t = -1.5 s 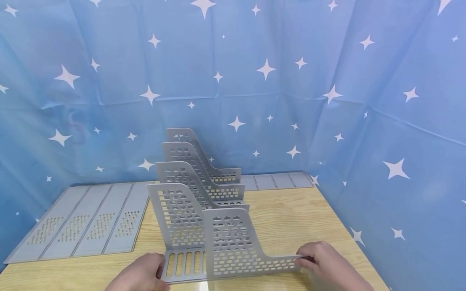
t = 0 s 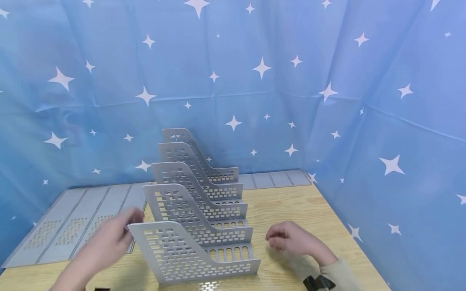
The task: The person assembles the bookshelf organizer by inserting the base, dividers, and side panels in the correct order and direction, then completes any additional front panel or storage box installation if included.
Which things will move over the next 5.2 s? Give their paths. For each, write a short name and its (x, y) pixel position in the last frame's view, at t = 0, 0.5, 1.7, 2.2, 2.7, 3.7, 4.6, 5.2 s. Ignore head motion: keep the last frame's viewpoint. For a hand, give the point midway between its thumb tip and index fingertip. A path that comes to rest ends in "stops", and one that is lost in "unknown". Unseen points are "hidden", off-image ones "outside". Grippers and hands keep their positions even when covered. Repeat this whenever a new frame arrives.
gray perforated side panel: (182, 259) (182, 259) (210, 279) (279, 257) (283, 247) hidden (295, 259) (314, 263)
gray slotted organizer base with dividers: (199, 204) (201, 204) (217, 203) (282, 196) (289, 192) hidden (292, 198) (291, 199)
large gray vented back panel: (84, 221) (84, 221) (84, 221) (95, 220) (101, 220) (136, 219) (151, 234) (177, 229)
left hand: (152, 222) (180, 188) (122, 221) unknown
right hand: (272, 244) (257, 218) (255, 185) (315, 173) (327, 170) unknown

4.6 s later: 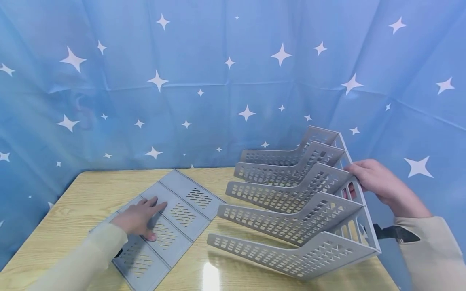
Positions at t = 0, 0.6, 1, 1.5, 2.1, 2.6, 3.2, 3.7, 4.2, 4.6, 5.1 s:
gray perforated side panel: (307, 259) (327, 265) (315, 245) (314, 244) (327, 233) (327, 235) (327, 235) (326, 237) (313, 246) stops
gray slotted organizer base with dividers: (306, 196) (305, 196) (303, 189) (302, 187) stops
large gray vented back panel: (160, 224) (185, 222) (187, 217) (190, 215) (197, 210) stops
left hand: (167, 222) (193, 224) (193, 222) (194, 219) (193, 231) (192, 230) (192, 230) (193, 231) (232, 224) (230, 227) (229, 230)
right hand: (348, 174) (337, 164) (332, 159) (334, 152) (284, 238) (295, 248) (296, 248) (287, 248) (346, 165) (342, 177) (344, 177)

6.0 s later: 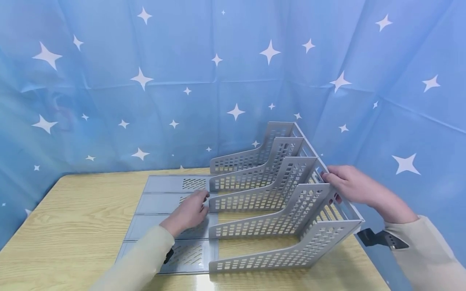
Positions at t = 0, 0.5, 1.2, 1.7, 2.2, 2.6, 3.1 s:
gray perforated side panel: (304, 252) (303, 252) (308, 266) (308, 267) (315, 268) stops
gray slotted organizer base with dividers: (284, 193) (284, 193) (282, 201) (283, 200) (282, 203) stops
large gray vented back panel: (169, 213) (169, 213) (169, 213) (169, 213) (177, 236) stops
left hand: (215, 206) (215, 209) (211, 197) (211, 196) (206, 198) (203, 183) (202, 183)
right hand: (330, 181) (329, 180) (331, 190) (330, 189) stops

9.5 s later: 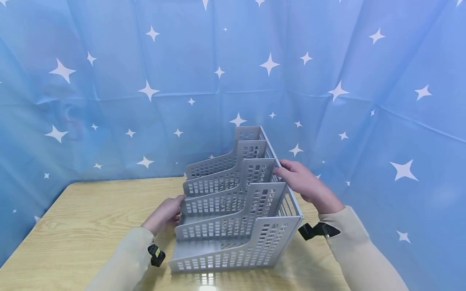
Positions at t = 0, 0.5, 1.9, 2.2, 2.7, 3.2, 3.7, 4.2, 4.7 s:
gray perforated side panel: (253, 251) (271, 266) (146, 218) (144, 217) (140, 220) (138, 228) (136, 229) (138, 228) (140, 224)
gray slotted organizer base with dividers: (245, 196) (253, 205) (206, 215) (206, 215) (202, 220) (202, 227) (199, 227) (201, 225) (202, 222)
large gray vented back panel: (213, 218) (212, 227) (194, 165) (194, 164) (195, 169) (198, 174) (195, 174) (198, 173) (201, 172)
left hand: (190, 202) (184, 222) (153, 143) (160, 145) (157, 154) (163, 160) (161, 160) (164, 160) (165, 158)
right hand: (277, 167) (296, 176) unknown

